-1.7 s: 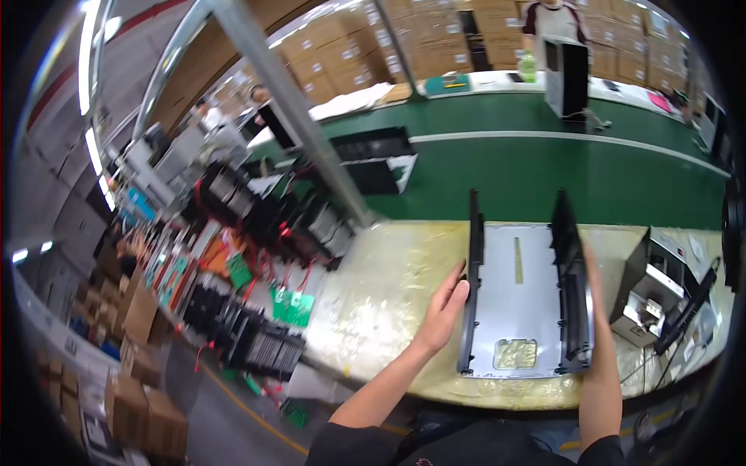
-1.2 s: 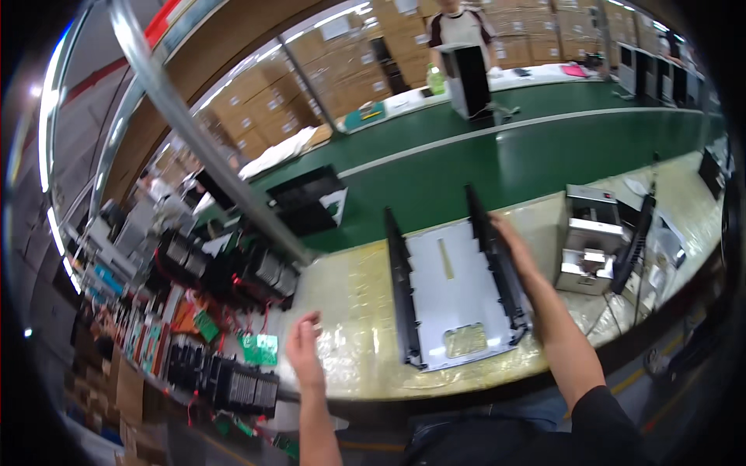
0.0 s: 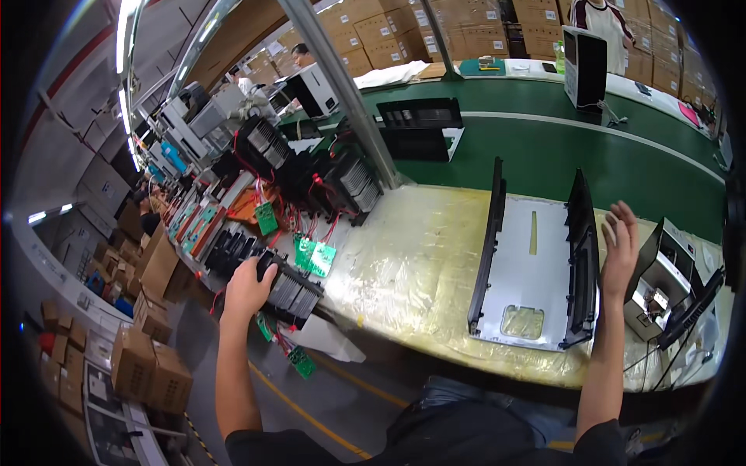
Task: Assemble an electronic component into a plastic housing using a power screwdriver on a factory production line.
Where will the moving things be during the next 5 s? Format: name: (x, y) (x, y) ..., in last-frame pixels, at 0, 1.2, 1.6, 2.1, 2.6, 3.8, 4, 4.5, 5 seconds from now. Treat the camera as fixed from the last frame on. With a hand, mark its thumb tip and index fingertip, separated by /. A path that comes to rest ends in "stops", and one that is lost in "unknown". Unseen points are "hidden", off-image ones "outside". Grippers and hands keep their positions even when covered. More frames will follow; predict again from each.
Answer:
heatsink module with wired circuit board: (286, 291) (532, 14) (609, 108) (528, 235) stops
black power screwdriver: (692, 309) (692, 309) (692, 309) (692, 309) (692, 309) (720, 258) (721, 258) (639, 296) (626, 261)
left hand: (273, 268)/(256, 258) (545, 304)/(488, 294) (494, 297)/(483, 274) (511, 337)/(519, 323) (516, 345)/(524, 328) (510, 344)/(519, 328) (510, 342)/(517, 327) (517, 345)/(525, 330) (517, 346)/(526, 330)

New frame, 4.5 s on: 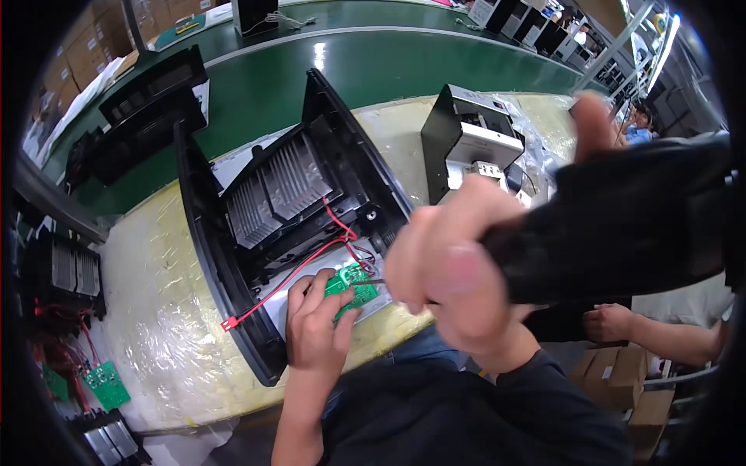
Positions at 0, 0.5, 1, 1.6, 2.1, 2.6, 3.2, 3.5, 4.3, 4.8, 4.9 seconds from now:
black power screwdriver: (594, 233) (483, 159) (389, 128) (628, 116) (584, 115) (487, 128) (384, 136) (372, 131) (627, 117) (646, 170) (671, 213)
left hand: (352, 314)/(347, 296) (354, 314)/(348, 294) (351, 311)/(346, 293) (350, 303)/(345, 285) (327, 319)/(323, 309) (333, 321)/(335, 305) (337, 326)/(339, 310) (336, 324)/(342, 308) (331, 322)/(326, 307) (342, 331)/(334, 309) (343, 329)/(335, 309)
right hand: (434, 245)/(436, 264) (345, 213)/(382, 147) (301, 211)/(332, 138) (588, 97)/(610, 66) (546, 110)/(552, 82) (326, 217)/(351, 123) (279, 252)/(285, 152) (279, 246)/(283, 158) (585, 99)/(609, 65) (620, 153)/(602, 176) (665, 201)/(640, 228)

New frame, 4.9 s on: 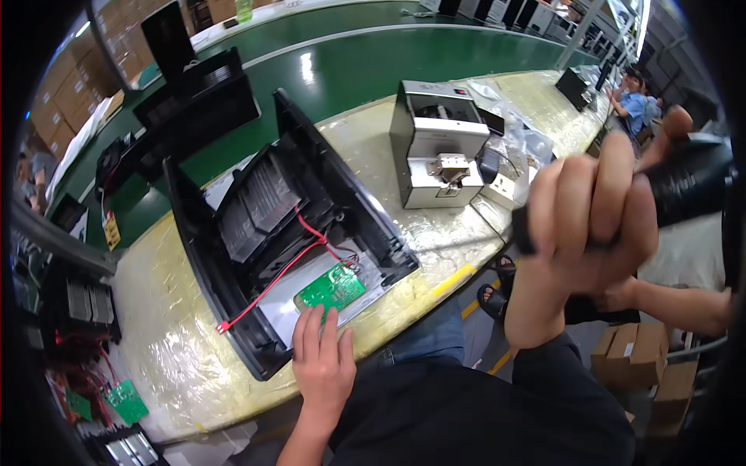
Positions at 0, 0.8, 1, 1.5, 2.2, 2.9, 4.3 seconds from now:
black and white plastic housing: (286, 239) (286, 239) (286, 239) (286, 239) (276, 250) (266, 251) (364, 53)
heatsink module with wired circuit board: (259, 207) (259, 207) (259, 207) (261, 199) (278, 214) (289, 244) (374, 48)
black power screwdriver: (653, 196) (460, 233) (425, 218) (610, 147) (504, 137) stops
left hand: (343, 334)/(333, 315) (341, 330)/(334, 315) (338, 335)/(332, 321) (260, 260)/(228, 170) (292, 277)/(255, 160) (303, 303)/(273, 205) (365, 62)/(341, 43)
right hand: (646, 180)/(619, 215) (317, 292)/(324, 270) (306, 297)/(303, 242) (563, 132)/(563, 95) (373, 232)/(354, 192) (362, 232)/(342, 199) (413, 35)/(405, 32)

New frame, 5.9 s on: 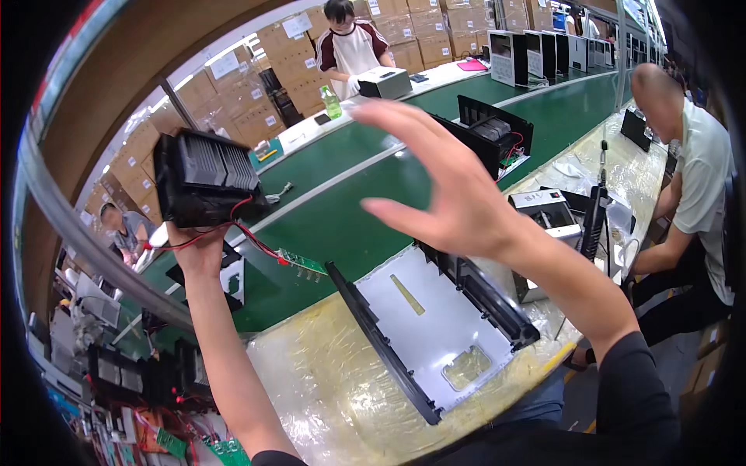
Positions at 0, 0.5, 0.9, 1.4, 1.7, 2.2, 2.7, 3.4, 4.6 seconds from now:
heatsink module with wired circuit board: (207, 177) (247, 95) (359, 155) (406, 320) (409, 322) (417, 319) stops
black power screwdriver: (594, 221) (594, 221) (594, 221) (594, 221) (594, 221) (593, 236) (626, 208) (633, 325) (529, 277)
left hand: (169, 216)/(188, 194) (315, 388)/(263, 360) (436, 382)/(411, 393) (468, 373)/(459, 357) (470, 377)/(466, 358) (471, 377)/(467, 359) (473, 385)/(469, 367) (480, 380)/(478, 365) (484, 387)/(482, 369)

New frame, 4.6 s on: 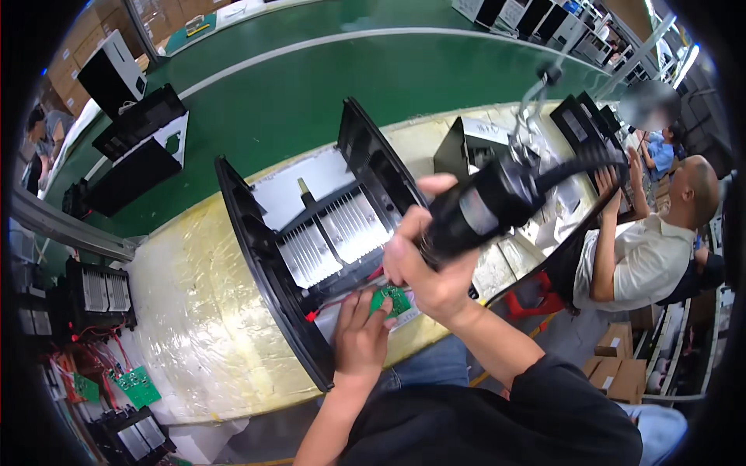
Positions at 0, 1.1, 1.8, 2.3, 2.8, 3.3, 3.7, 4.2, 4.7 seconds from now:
black power screwdriver: (478, 212) (586, 157) (582, 284) (435, 213) (412, 206) (305, 210) (303, 209) (584, 144) (628, 360)
left hand: (386, 321)/(386, 301) (349, 323)/(347, 310) (355, 324)/(354, 312) (359, 322)/(357, 314) (359, 325)/(358, 314) (350, 324)/(353, 310) (346, 323)/(349, 309) (365, 332)/(356, 314) (364, 331)/(360, 318)
right hand: (392, 240)/(431, 174) (547, 163)/(569, 107) (468, 288)/(462, 195) (332, 273)/(352, 178) (318, 277)/(332, 196) (288, 296)/(281, 227) (300, 300)/(304, 242) (545, 157)/(565, 115) (520, 327)/(538, 283)

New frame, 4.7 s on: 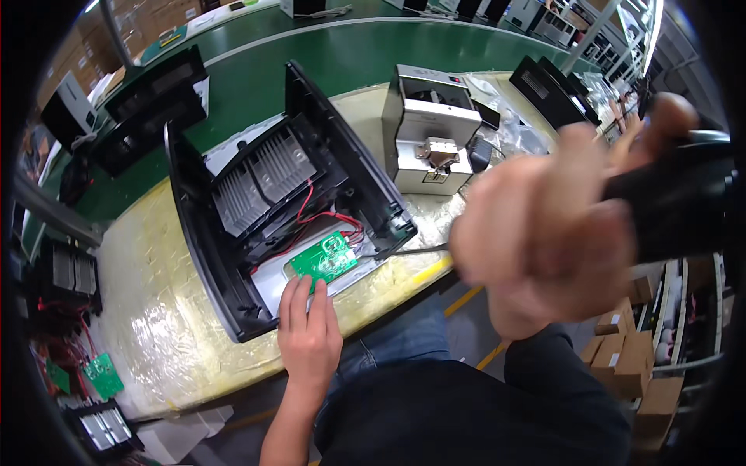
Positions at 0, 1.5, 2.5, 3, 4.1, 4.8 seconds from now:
black and white plastic housing: (286, 210) (286, 210) (270, 210) (293, 140) (364, 36) (364, 36)
heatsink module with wired circuit board: (263, 183) (276, 173) (292, 207) (285, 150) (371, 29) (371, 29)
black and white plastic housing: (152, 111) (152, 111) (152, 111) (152, 111) (221, 182) (255, 187)
black power screwdriver: (647, 210) (498, 141) stops
black fan with wired yellow board: (76, 177) (76, 177) (76, 177) (76, 177) (76, 177) (101, 136)
left hand: (324, 301)/(318, 285) (289, 224)/(271, 124) (295, 265)/(287, 163) (199, 152)/(221, 139) (178, 229)/(148, 176) (114, 142)/(88, 153)
right hand: (464, 184)/(469, 122) (505, 151)/(540, 133) (353, 196)/(340, 161) (298, 250)/(331, 172) (374, 176)/(393, 118) (335, 177)/(334, 125)

